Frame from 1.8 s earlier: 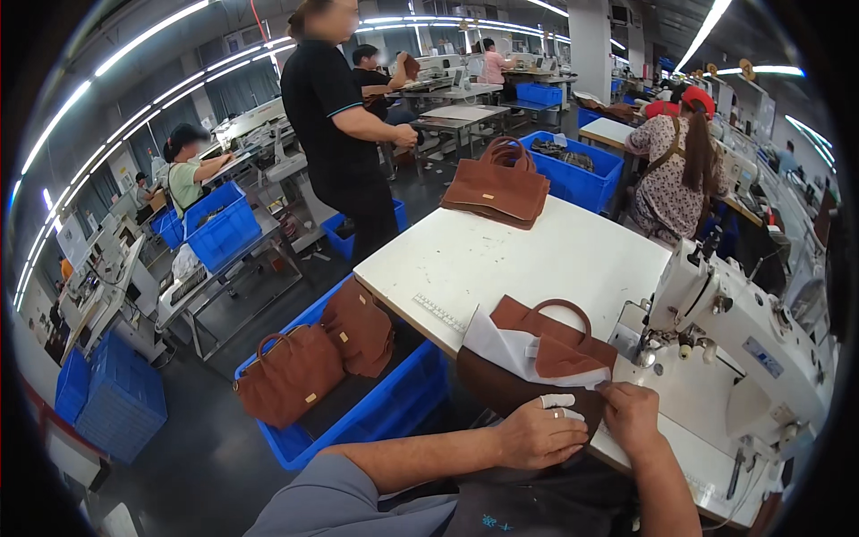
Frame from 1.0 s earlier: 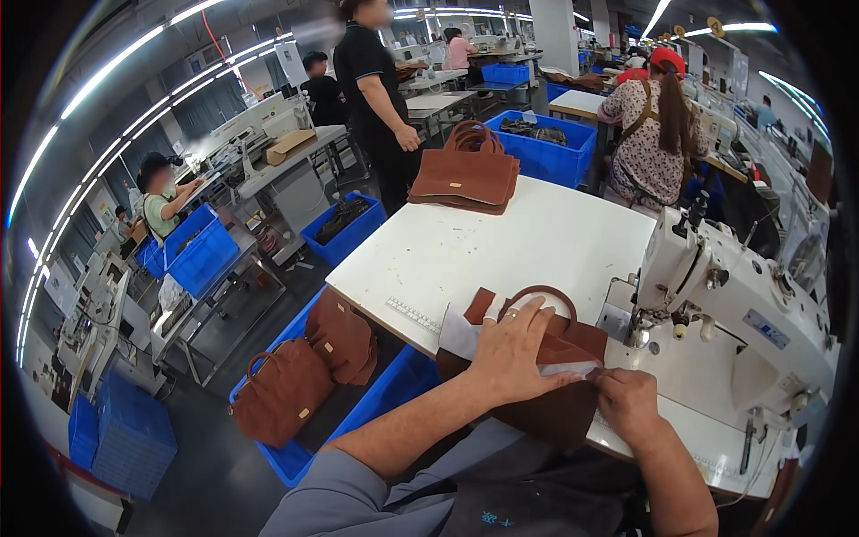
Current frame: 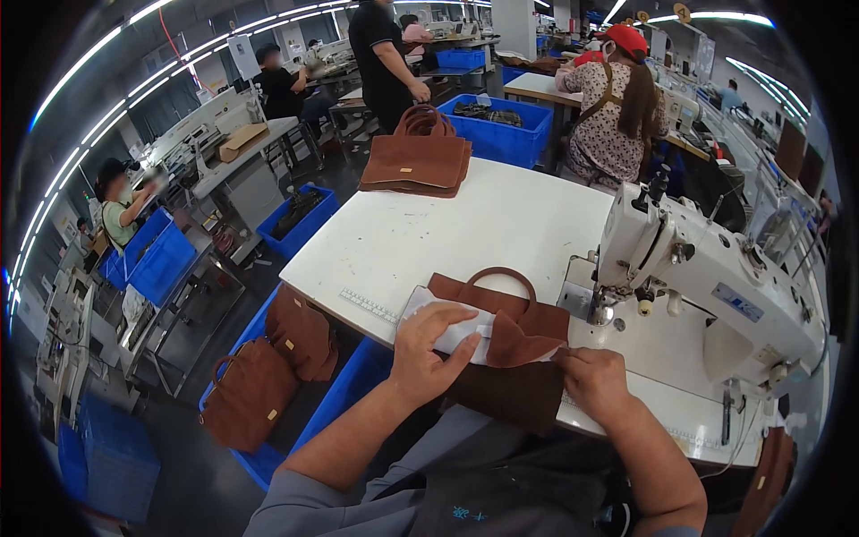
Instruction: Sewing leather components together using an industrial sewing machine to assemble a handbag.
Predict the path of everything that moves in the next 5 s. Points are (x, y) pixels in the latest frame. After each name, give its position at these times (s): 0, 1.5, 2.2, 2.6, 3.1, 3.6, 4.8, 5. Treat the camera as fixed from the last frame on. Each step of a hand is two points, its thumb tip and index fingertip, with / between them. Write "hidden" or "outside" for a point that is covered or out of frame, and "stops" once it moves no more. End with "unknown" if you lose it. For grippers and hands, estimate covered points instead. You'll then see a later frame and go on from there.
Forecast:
brown leather handbag panel with white and dark brown lining: (489, 346) (450, 332) (438, 327) (439, 331) (439, 331) (453, 335) (444, 327) (455, 331)
left hand: (473, 335)/(470, 316) (454, 326)/(449, 290) (465, 431)/(467, 383) (480, 459)/(497, 427) (468, 431)/(478, 394) (498, 241)/(491, 216) (499, 356)/(506, 330) (512, 341)/(503, 298)
right hand: (565, 371)/(557, 361) (520, 345)/(514, 338) (513, 341)/(506, 334) (514, 339)/(505, 331) (517, 343)/(508, 333) (522, 349)/(513, 339) (531, 343)/(521, 334) (543, 344)/(534, 336)

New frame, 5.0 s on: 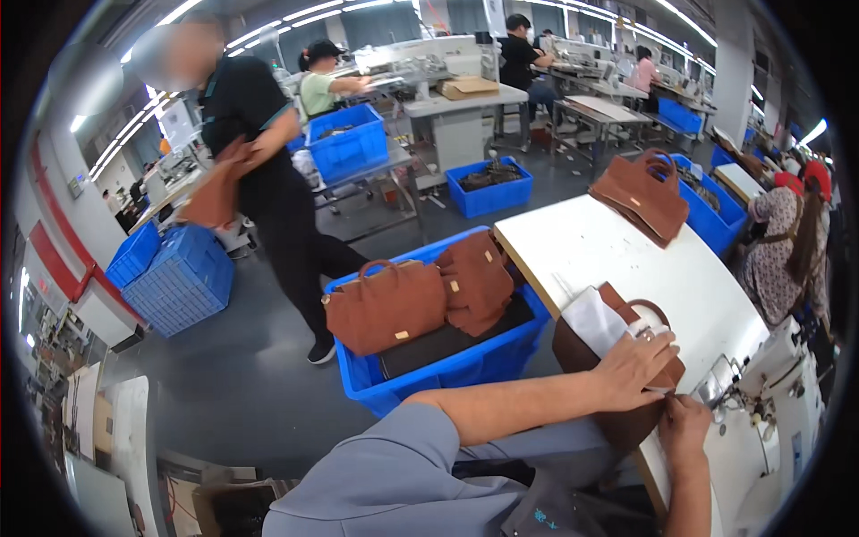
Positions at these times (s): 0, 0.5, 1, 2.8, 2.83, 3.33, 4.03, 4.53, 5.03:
brown leather handbag panel with white and dark brown lining: (617, 360) (629, 392) (651, 383) (648, 385) (647, 385) (646, 386) (647, 385) stops
left hand: (655, 393)/(672, 354) (686, 406)/(693, 389) (662, 411)/(692, 364) (679, 408)/(682, 399) (674, 407)/(679, 399) (672, 407)/(673, 399) (672, 404)/(677, 398) (668, 407)/(674, 400) (682, 402)/(687, 394)
right hand: (667, 412)/(665, 400) (680, 441)/(682, 426) (662, 439)/(669, 424) (669, 439)/(674, 428) (669, 439)/(674, 428) (669, 441)/(676, 427) (666, 446)/(674, 433) (667, 448)/(673, 436) (677, 443)/(684, 435)

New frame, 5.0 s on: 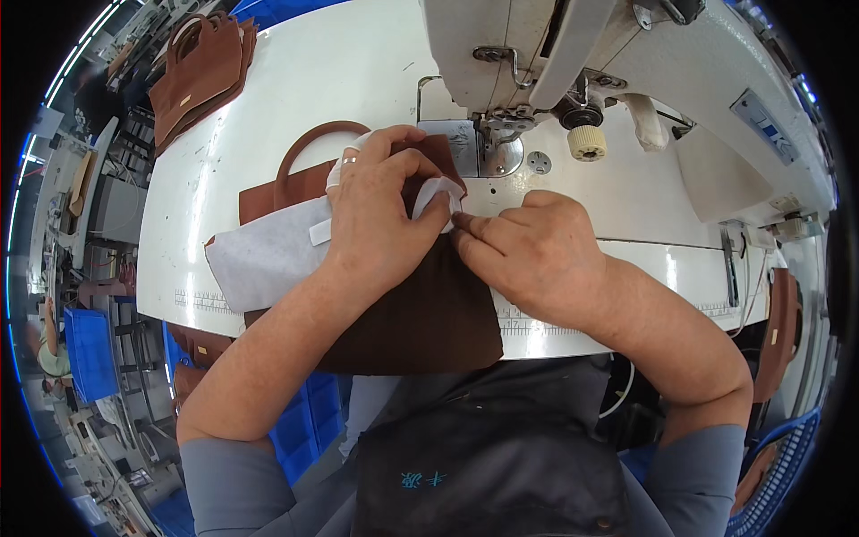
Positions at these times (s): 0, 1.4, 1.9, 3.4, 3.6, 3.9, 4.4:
brown leather handbag panel with white and dark brown lining: (360, 258) (387, 211) (387, 206) (388, 198) (384, 199) stops
left hand: (432, 202)/(427, 185) (466, 142)/(458, 126) (461, 137)/(459, 119) (462, 166)/(471, 154) stops
right hand: (485, 260)/(480, 245) (508, 209)/(507, 199) (513, 200)/(514, 192) unknown

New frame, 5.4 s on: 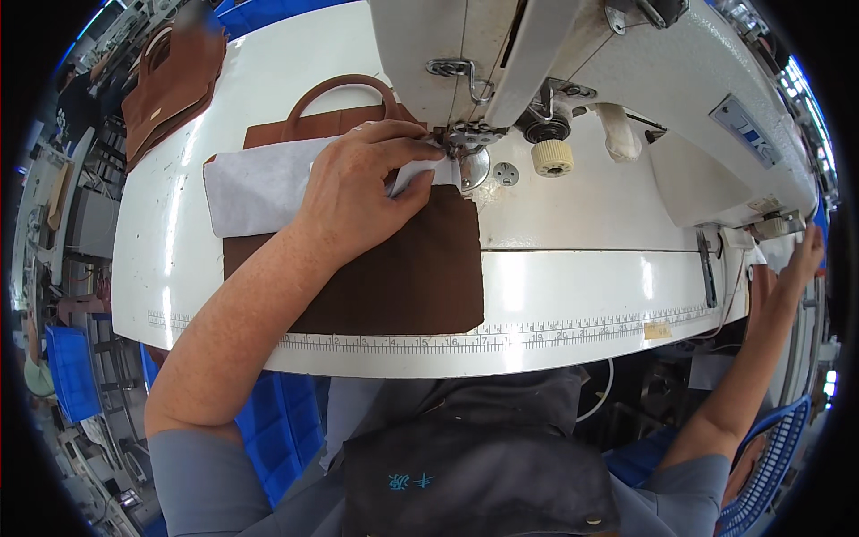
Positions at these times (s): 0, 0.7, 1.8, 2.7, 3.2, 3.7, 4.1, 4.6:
left hand: (421, 178)/(433, 158) (422, 170)/(432, 152) (421, 173)/(431, 155) (422, 172)/(432, 154) (421, 171)/(431, 153) (414, 177)/(428, 159) (411, 201)/(431, 186) (422, 193)/(440, 176)
right hand: (814, 222)/(808, 216) (525, 178)/(525, 168) (545, 112)/(523, 129) (553, 110)/(527, 116) (557, 116)/(525, 127) (485, 205)/(483, 194) (476, 255)/(469, 226) (473, 245)/(477, 232)

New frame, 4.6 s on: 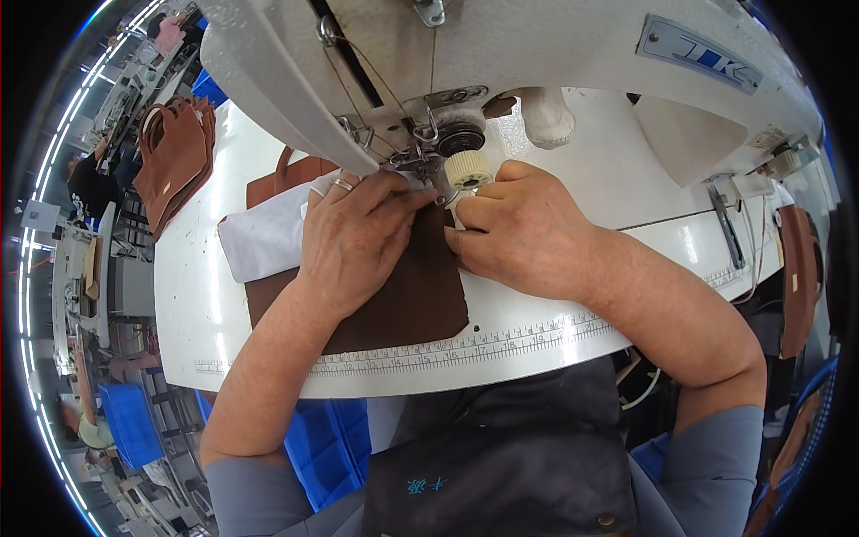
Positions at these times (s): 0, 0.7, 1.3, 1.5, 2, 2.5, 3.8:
left hand: (406, 217)/(419, 197) (398, 245)/(406, 199) (388, 202)/(396, 178) (401, 213)/(409, 197) (416, 196)/(412, 173) (409, 215)/(405, 199) (425, 261)/(434, 208)
right hand: (464, 256)/(465, 243) (447, 279)/(431, 234) (452, 267)/(452, 236) (460, 269)/(443, 232) (451, 267)/(460, 235) (467, 257)/(464, 238) (471, 222)/(446, 194)

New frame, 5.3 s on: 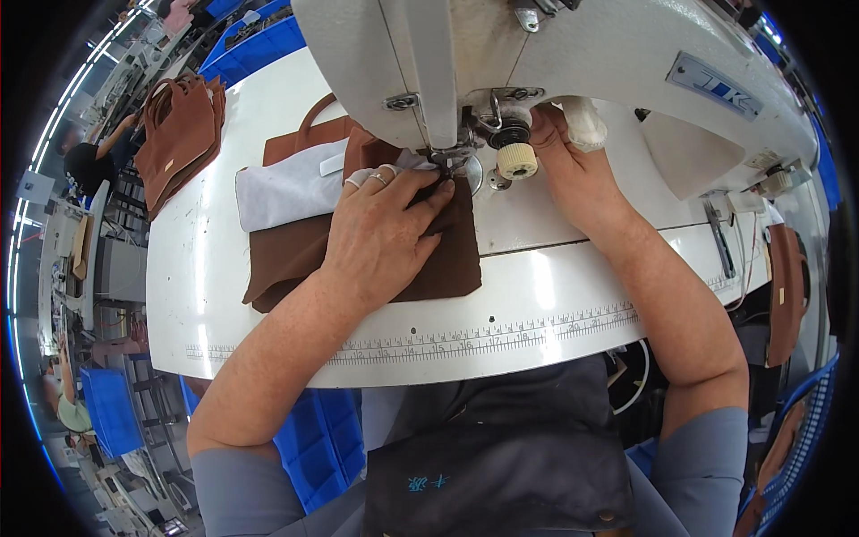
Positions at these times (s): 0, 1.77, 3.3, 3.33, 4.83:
brown leather handbag panel with white and dark brown lining: (360, 207) (366, 164) (370, 110) (371, 106) (368, 133)
left hand: (426, 231)/(449, 188) (404, 211)/(426, 188) (389, 173)/(415, 142) (390, 172)/(418, 142) (405, 202)/(435, 183)
right hand: (519, 105)/(499, 136) (485, 187)/(476, 161) (491, 204)/(497, 161) (491, 210)/(498, 163) (487, 219)/(490, 159)

